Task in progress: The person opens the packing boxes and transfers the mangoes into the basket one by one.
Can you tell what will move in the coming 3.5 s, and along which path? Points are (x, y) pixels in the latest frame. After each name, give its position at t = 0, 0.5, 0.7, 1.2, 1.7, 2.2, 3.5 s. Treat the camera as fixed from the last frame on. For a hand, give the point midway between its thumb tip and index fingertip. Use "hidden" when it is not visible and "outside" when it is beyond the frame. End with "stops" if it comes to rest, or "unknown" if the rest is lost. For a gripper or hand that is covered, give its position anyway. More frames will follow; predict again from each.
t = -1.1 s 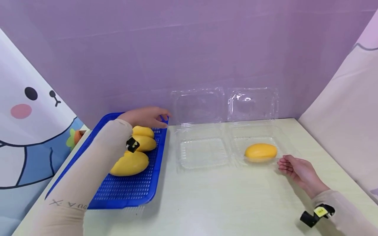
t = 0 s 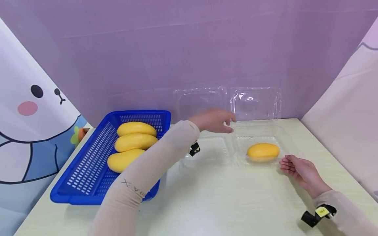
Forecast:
small orange-yellow mango: (263, 151) (263, 151) (263, 151) (263, 151) (264, 152) (263, 152) (252, 136)
left hand: (234, 128) (252, 135) (260, 139) (266, 146) (267, 151) (268, 152) (254, 136)

